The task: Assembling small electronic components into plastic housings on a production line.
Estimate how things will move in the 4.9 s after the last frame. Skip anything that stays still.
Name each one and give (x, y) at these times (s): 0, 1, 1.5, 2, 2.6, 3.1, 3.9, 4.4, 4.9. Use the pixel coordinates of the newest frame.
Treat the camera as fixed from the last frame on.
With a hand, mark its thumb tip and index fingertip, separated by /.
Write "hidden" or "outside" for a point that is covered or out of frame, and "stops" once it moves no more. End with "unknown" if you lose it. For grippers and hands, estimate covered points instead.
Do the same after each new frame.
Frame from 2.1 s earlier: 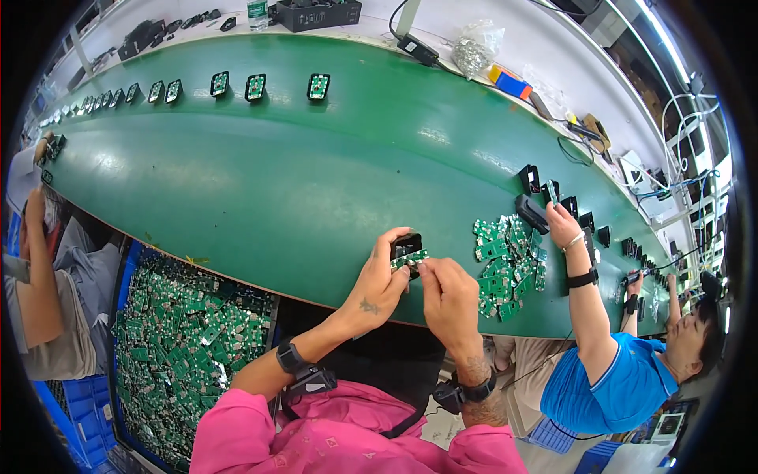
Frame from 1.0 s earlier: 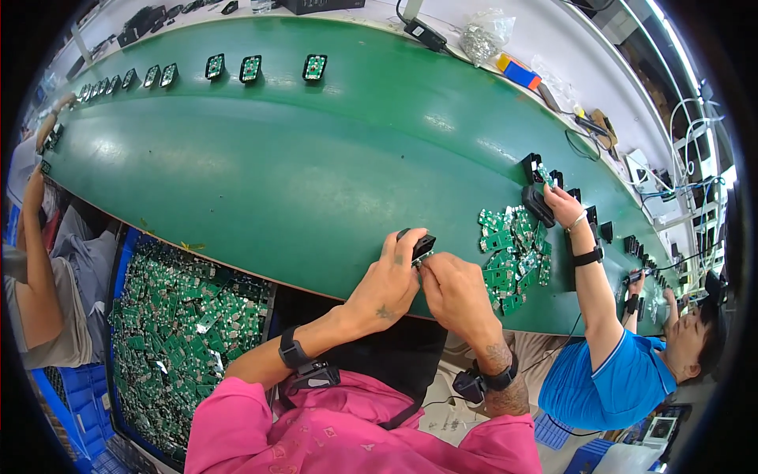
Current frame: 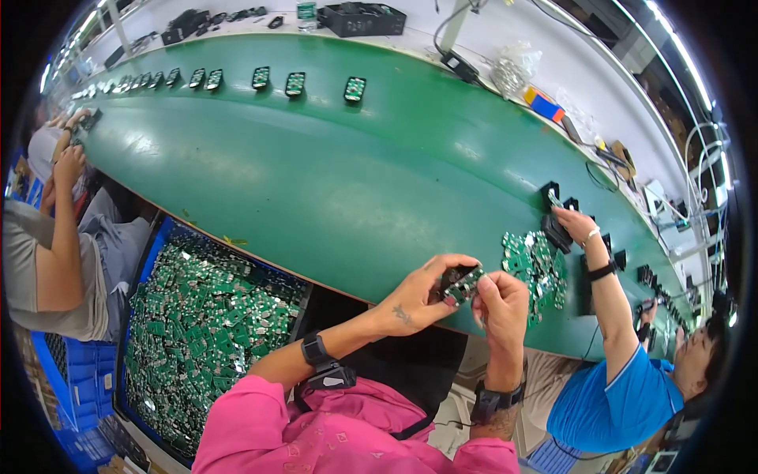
black plastic housing: (455, 280) (455, 266) (452, 271) (446, 267) (468, 245) (390, 107) stops
green circuit board: (464, 286) (459, 280) (452, 276) (446, 270) (468, 245) (391, 106) stops
black plastic housing: (550, 194) (550, 194) (550, 194) (550, 194) (550, 194) (550, 194) (501, 178) (446, 262) (463, 276)
green circuit board: (554, 199) (554, 199) (554, 199) (554, 199) (554, 199) (554, 199) (493, 251) (453, 281) (468, 297)
left hand: (455, 309)/(471, 265) (439, 283)/(452, 247) (440, 279)/(451, 251) (435, 280)/(443, 254) (438, 248)/(446, 226) (381, 105)/(375, 96) (429, 237)/(428, 223) (427, 262)/(432, 244) (432, 276)/(439, 252)
right hand: (481, 277)/(476, 291) (462, 279)/(465, 289) (456, 278)/(461, 272) (451, 273)/(456, 248) (453, 253)/(460, 229) (500, 287)/(506, 279) (493, 210)/(507, 204) (434, 293)/(441, 267) (468, 273)/(471, 290)

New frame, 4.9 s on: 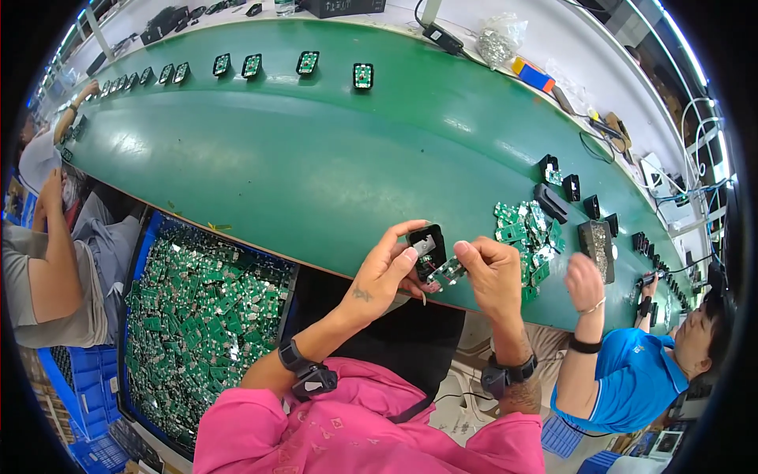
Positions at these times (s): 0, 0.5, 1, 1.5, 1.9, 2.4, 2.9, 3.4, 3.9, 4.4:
black plastic housing: (426, 249) (423, 251) (421, 250) (413, 248) (419, 256) (413, 257) (424, 258) (430, 266) (426, 275) (433, 262)
green circuit board: (448, 271) (423, 264) (413, 264) (414, 266) (414, 276) (414, 288) (426, 280) (439, 285) (445, 285) (431, 288)
left hand: (414, 251)/(422, 225) (420, 271)/(423, 233) (418, 273)/(419, 234) (407, 277)/(410, 223) (410, 286)/(419, 230) (407, 292)/(428, 244) (421, 291)/(421, 234) (429, 312)/(440, 244) (427, 297)/(443, 248) (415, 280)/(430, 235)
right hand: (453, 247)/(457, 265) (443, 253)/(449, 247) (426, 268)/(425, 263) (433, 278)/(437, 277) (432, 288)/(433, 285) (431, 291)/(430, 289) (449, 276)/(447, 279) (458, 277)/(456, 286) (457, 277)/(454, 297) (438, 285)/(445, 304)

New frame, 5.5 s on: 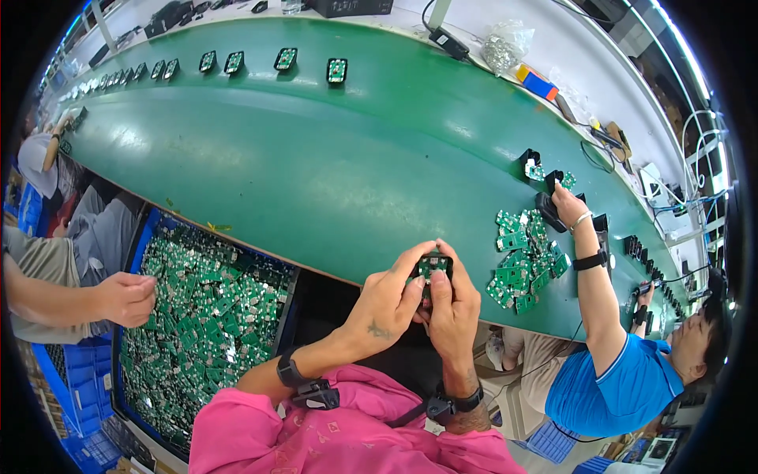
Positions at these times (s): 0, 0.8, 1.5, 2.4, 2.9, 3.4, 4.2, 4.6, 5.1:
black plastic housing: (434, 270) (385, 90) (368, 80) stops
green circuit board: (432, 271) (385, 89) (368, 79) stops
black plastic housing: (531, 161) (531, 161) (531, 161) (465, 200) (451, 239) (442, 240) (450, 242) (451, 244) (438, 234)
green circuit board: (534, 171) (534, 171) (534, 171) (461, 218) (435, 257) (431, 256) (443, 268) (438, 279) (435, 258)
left hand: (417, 276)/(427, 246) (375, 86)/(379, 74) (489, 164)/(493, 110) (459, 237)/(466, 193) (436, 269)/(453, 223) (434, 267)/(441, 216) (431, 276)/(458, 210) (426, 280)/(463, 225) (426, 265)/(448, 217)
right hand: (434, 270)/(439, 241) (406, 254)/(414, 242) (412, 252)/(416, 247) (466, 232)/(470, 215) (443, 260)/(443, 247) (454, 260)/(450, 256) (455, 282)/(459, 279) (452, 286)/(455, 281) (449, 268)/(448, 268)

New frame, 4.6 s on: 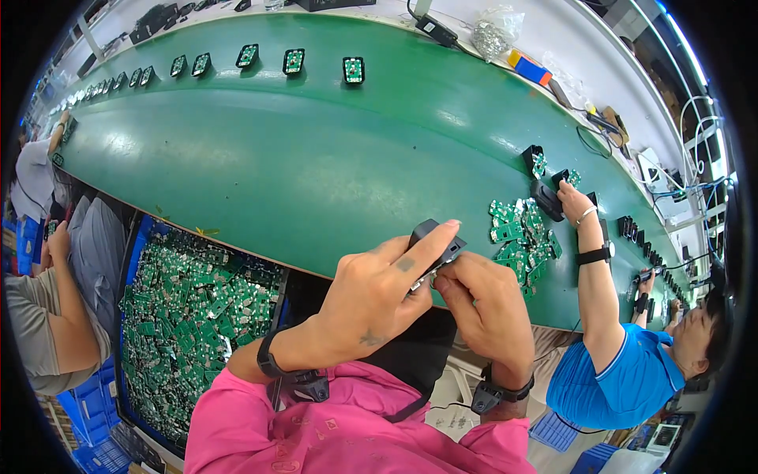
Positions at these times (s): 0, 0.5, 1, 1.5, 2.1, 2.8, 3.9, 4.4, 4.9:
black plastic housing: (438, 242) (426, 230) (439, 243) (437, 254) (433, 248) (440, 283) (446, 266) (446, 256) (425, 188)
green circuit board: (426, 278) (424, 255) (429, 290) (432, 282) (434, 273) (432, 308) (443, 272) (443, 258) (424, 187)
left hand: (414, 279)/(452, 221) (415, 262)/(436, 211) (423, 279)/(461, 230) (420, 283)/(466, 233) (432, 297)/(445, 225) (430, 294)/(454, 247) (422, 277)/(434, 230) (426, 267)/(436, 230) (406, 183)/(422, 154)
right hand: (442, 284)/(446, 278) (440, 263)/(439, 264) (447, 284)/(449, 277) (449, 289)/(451, 286) (450, 272)/(454, 273) (443, 295)/(453, 312) (442, 264)/(448, 242) (442, 256)/(443, 231) (424, 199)/(431, 182)

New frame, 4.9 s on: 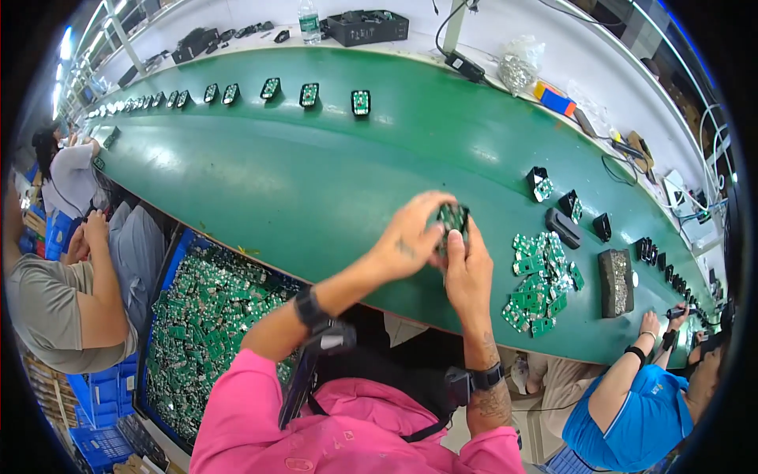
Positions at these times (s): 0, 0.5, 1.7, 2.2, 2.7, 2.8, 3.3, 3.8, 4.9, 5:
black plastic housing: (360, 103) (360, 103) (449, 231) (453, 246) (463, 275) (462, 278) (455, 272) (462, 270) (464, 263) (463, 263)
green circuit board: (360, 102) (360, 102) (449, 229) (453, 246) (461, 274) (460, 278) (456, 271) (461, 269) (463, 262) (463, 262)
black plastic housing: (452, 224) (419, 120) (404, 111) stops
green circuit board: (451, 223) (419, 119) (404, 110) stops
left hand: (437, 219)/(451, 192) (412, 114)/(412, 96) (434, 249)/(434, 220) (437, 249)/(445, 221) (438, 262)/(469, 238) (435, 264)/(468, 244) (423, 274)/(459, 237) (437, 276)/(463, 240) (455, 268)/(465, 247) (456, 282)/(459, 242)
right hand: (453, 234)/(460, 218) (432, 263)/(439, 256) (460, 237)/(436, 226) (463, 263)/(446, 234) (437, 288)/(431, 261) (433, 292)/(425, 269) (447, 277)/(435, 259) (456, 273)/(455, 250) (456, 282)/(467, 242) (454, 285)/(470, 242)

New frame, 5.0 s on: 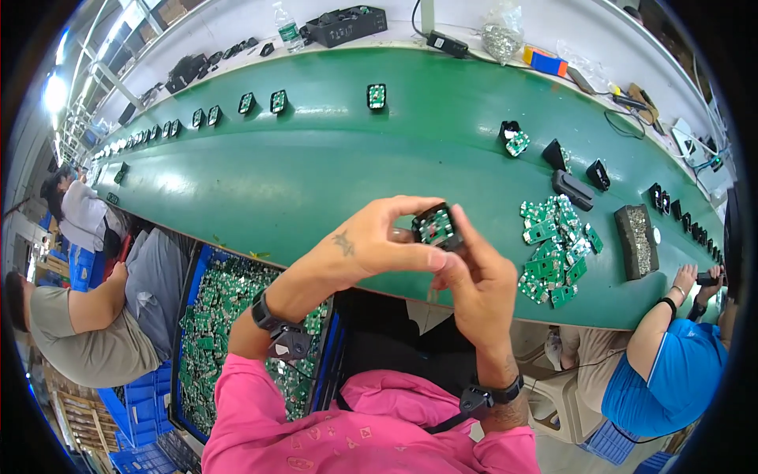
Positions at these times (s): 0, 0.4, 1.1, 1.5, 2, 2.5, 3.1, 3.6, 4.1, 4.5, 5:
black plastic housing: (437, 228) (337, 107) (326, 97) stops
green circuit board: (436, 226) (337, 106) (325, 96) stops
black plastic housing: (509, 133) (509, 133) (509, 133) (484, 142) (426, 218) (440, 253) (434, 254) (434, 261) (430, 270) (434, 265) (447, 264)
green circuit board: (516, 143) (516, 143) (516, 143) (492, 183) (449, 245) (452, 269) (454, 276) (455, 278) (453, 289) (457, 289) (463, 287)
left hand: (437, 251)/(444, 212) (343, 128)/(334, 92) (417, 144)/(409, 119) (459, 153)/(464, 155) (435, 235)/(442, 206) (455, 284)/(450, 234) (448, 292)/(441, 222) (447, 293)/(434, 227) (445, 305)/(438, 228) (448, 306)/(444, 227) (451, 307)/(454, 226)
right hand: (441, 256)/(452, 209) (441, 269)/(447, 238) (499, 150)/(529, 121) (485, 161)/(505, 141) (469, 261)/(463, 230) (463, 266)/(468, 259) (472, 288)/(474, 284) (476, 284)/(468, 282) (468, 300)/(471, 297) (473, 301)/(474, 299) (480, 301)/(482, 301)

